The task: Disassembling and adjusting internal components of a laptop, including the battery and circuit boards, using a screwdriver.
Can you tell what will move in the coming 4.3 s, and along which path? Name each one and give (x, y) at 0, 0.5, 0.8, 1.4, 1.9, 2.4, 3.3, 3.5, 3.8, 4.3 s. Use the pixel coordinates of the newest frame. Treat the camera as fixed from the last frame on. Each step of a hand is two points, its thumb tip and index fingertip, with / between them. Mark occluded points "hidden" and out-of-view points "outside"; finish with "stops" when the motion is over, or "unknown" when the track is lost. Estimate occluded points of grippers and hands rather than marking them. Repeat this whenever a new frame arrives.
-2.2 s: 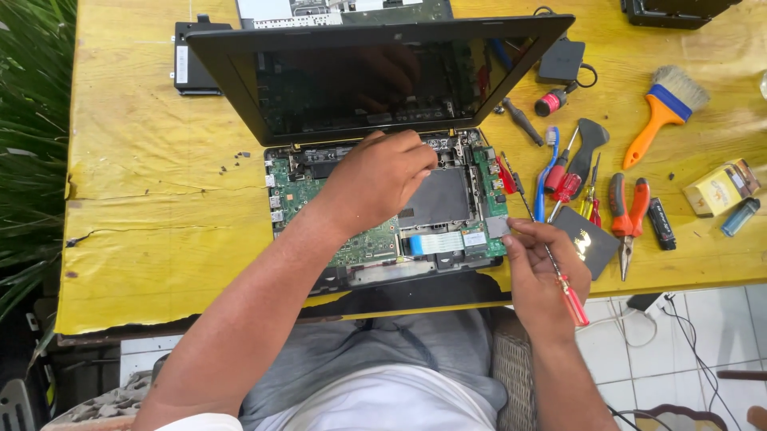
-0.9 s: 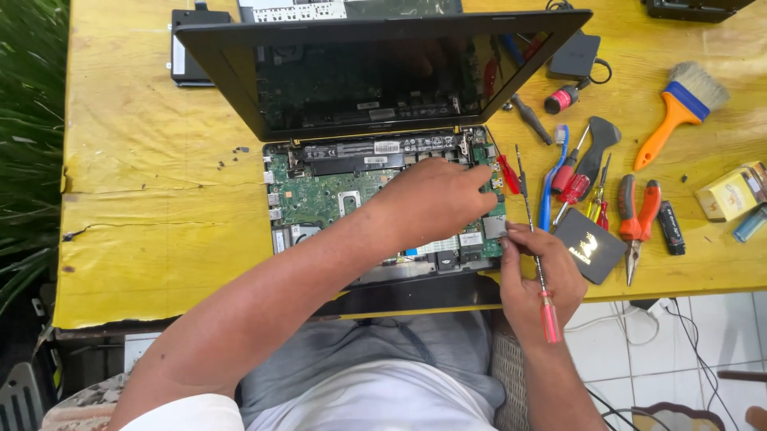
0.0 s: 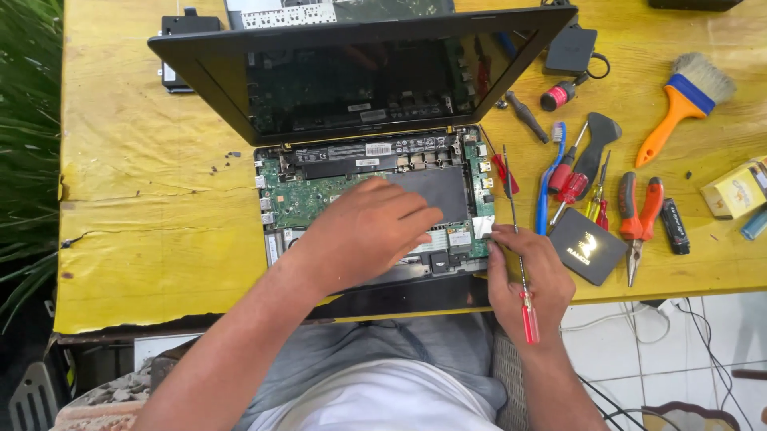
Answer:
long screwdriver with red translucent handle: (520, 253) (530, 252) (530, 253) (540, 256) (559, 266) (560, 267) (522, 347) (521, 354) (524, 354) (531, 302)
left hand: (435, 238)/(427, 224) (466, 266)/(466, 232) (466, 264)/(468, 230) (480, 237)/(478, 205) (499, 223)/(482, 177) (494, 224)/(482, 167) (459, 248)/(471, 243) (453, 255)/(458, 254) (441, 265)/(442, 259) (254, 214)/(250, 194)
right hand: (490, 242)/(492, 236) (508, 243)/(501, 236) (509, 245)/(501, 237) (524, 246)/(512, 238) (547, 253)/(536, 235) (548, 256)/(539, 237) (514, 346)/(487, 320) (510, 349)/(482, 326) (505, 343)/(485, 324) (547, 318)/(529, 290)

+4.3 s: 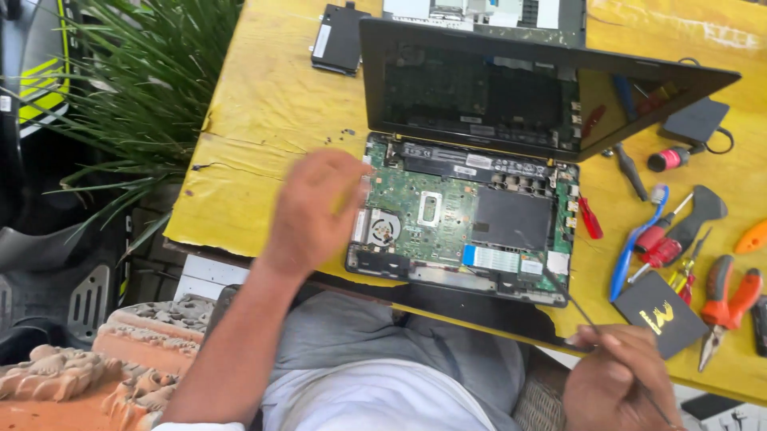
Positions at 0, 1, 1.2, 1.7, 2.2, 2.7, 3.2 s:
long screwdriver with red translucent handle: (605, 345) (633, 345) (620, 360) (622, 382) (637, 365) (756, 225) (742, 154)
left hand: (367, 187)/(369, 168) (400, 211)/(402, 211) (455, 264)/(449, 253) (458, 280)/(454, 276) (470, 282)/(472, 279) (431, 239)/(432, 205) (391, 208)/(393, 188)
right hand: (621, 364)/(604, 334) (627, 348)/(618, 337) (617, 364)/(602, 346) (612, 377)/(594, 362) (613, 354)/(600, 343) (737, 214)/(719, 214) (679, 150)/(673, 158)

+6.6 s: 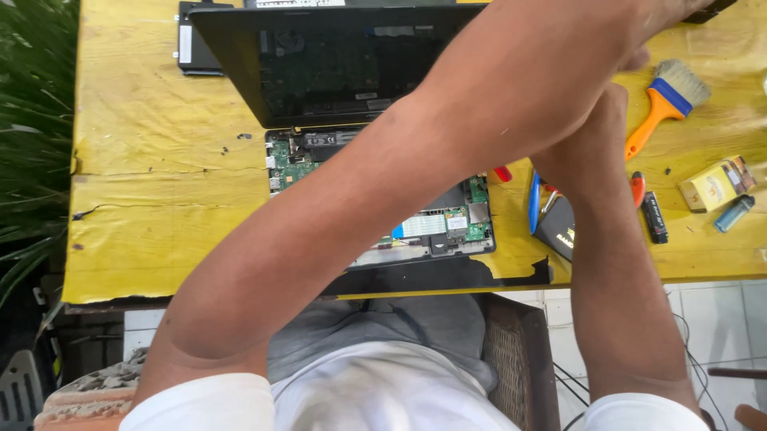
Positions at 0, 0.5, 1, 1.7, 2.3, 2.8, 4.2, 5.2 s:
long screwdriver with red translucent handle: (611, 74) (568, 52) (583, 150) (589, 227) (580, 242) (558, 255) (502, 277) (581, 227)
left hand: (602, 23)/outside (189, 202)/(211, 184) (214, 181)/(206, 163) (215, 169)/(207, 149) (235, 143)/(226, 138) (243, 211)/(247, 205) (338, 251)/(343, 247) unknown
right hand: (537, 99)/(555, 120) (516, 91)/(513, 90) (596, 147)/(583, 145) (630, 223)/(611, 220) (618, 241)/(621, 234) (532, 248)/(533, 249) (470, 274)/(472, 270) (599, 220)/(593, 227)

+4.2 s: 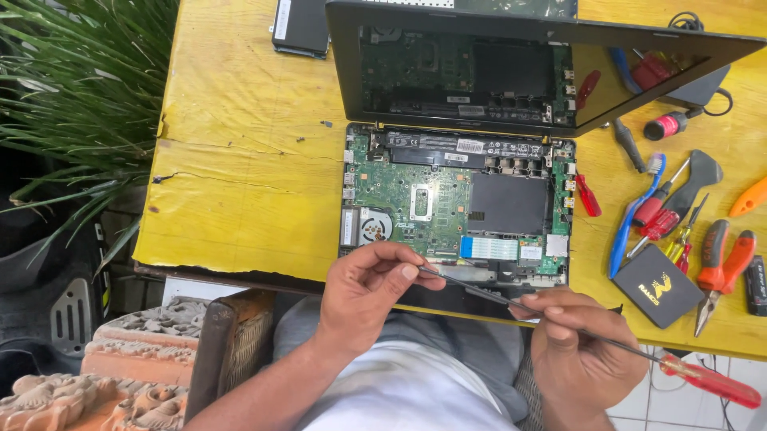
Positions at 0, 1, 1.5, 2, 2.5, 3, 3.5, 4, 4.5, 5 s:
long screwdriver with red translucent handle: (593, 335) (686, 291) (676, 290) (670, 284) (697, 278) (734, 287) (735, 286) (733, 269) (640, 264) (651, 274)
right hand: (556, 323)/(554, 316) (715, 289)/(700, 294) (684, 285)/(679, 286) (641, 261)/(656, 282) (626, 262)/(669, 308) (683, 275)/(694, 269) (651, 273)/(685, 269) (647, 253)/(669, 257) (667, 280)/(653, 276) (725, 303)/(701, 287)

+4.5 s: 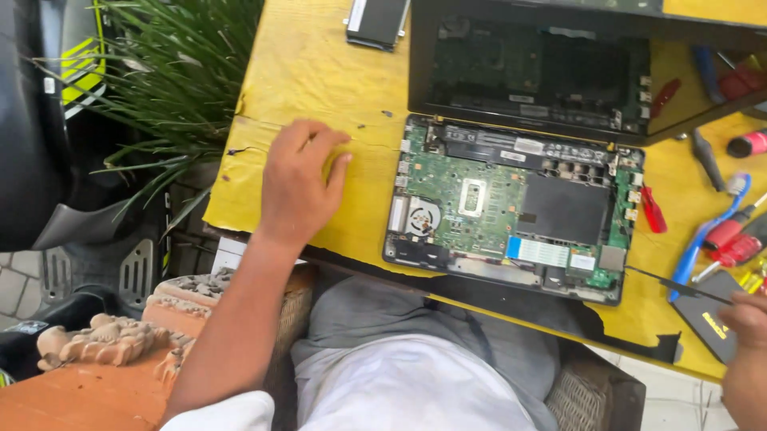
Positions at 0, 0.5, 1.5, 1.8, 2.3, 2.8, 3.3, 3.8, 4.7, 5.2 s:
long screwdriver with red translucent handle: (707, 296) (719, 309) outside outside outside outside outside outside outside outside
left hand: (344, 155)/(346, 141) (383, 111)/(380, 110) (558, 288)/(566, 289) (558, 289)/(569, 294) (561, 289)/(579, 262) (499, 258)/(512, 248) (496, 256)/(509, 250) (494, 259)/(507, 249) (738, 269)/outside outside
right hand: (738, 318)/(722, 311) outside (714, 367)/(698, 357) (714, 364)/(698, 356) (724, 330)/(723, 326) outside/(763, 249) (766, 242)/(763, 249) (754, 243)/(755, 248) (713, 219)/(724, 245) (766, 224)/outside

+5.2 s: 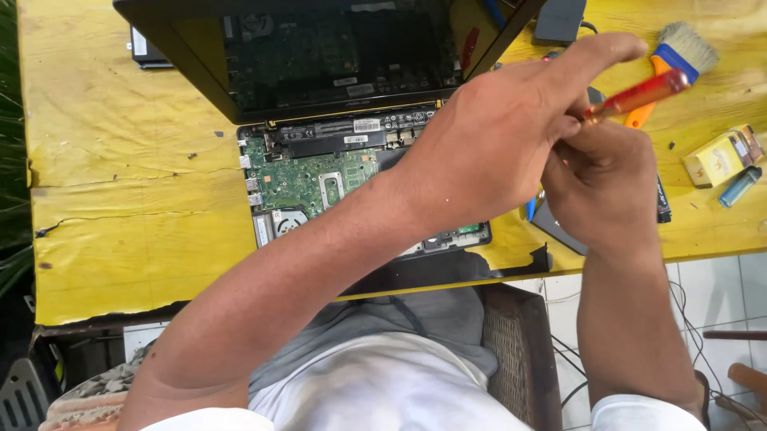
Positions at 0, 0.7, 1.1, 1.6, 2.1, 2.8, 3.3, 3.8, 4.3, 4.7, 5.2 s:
long screwdriver with red translucent handle: (593, 116) (593, 105) (590, 112) (591, 169) (551, 228) (535, 222) (537, 248) (489, 293) (463, 312) (485, 296) (542, 261)
left hand: (558, 129)/(634, 56) (575, 120)/(561, 122) (550, 118)/(552, 126) (362, 232)/(380, 213) (187, 172)/(179, 153) (181, 160)/(177, 161) (279, 252)/(261, 240) (320, 287)/(294, 277) (306, 281)/(318, 276) (353, 277)/(362, 272) (327, 267)/(325, 246)
right hand: (546, 139)/(573, 182) (539, 133)/(565, 164) (534, 138)/(567, 176) (582, 164)/(592, 165) (565, 231)/(573, 224) (555, 223)/(562, 218) (551, 258)/(562, 231) (492, 311)/(510, 283) (445, 315)/(458, 299) (472, 298)/(479, 285) (523, 259)/(535, 246)

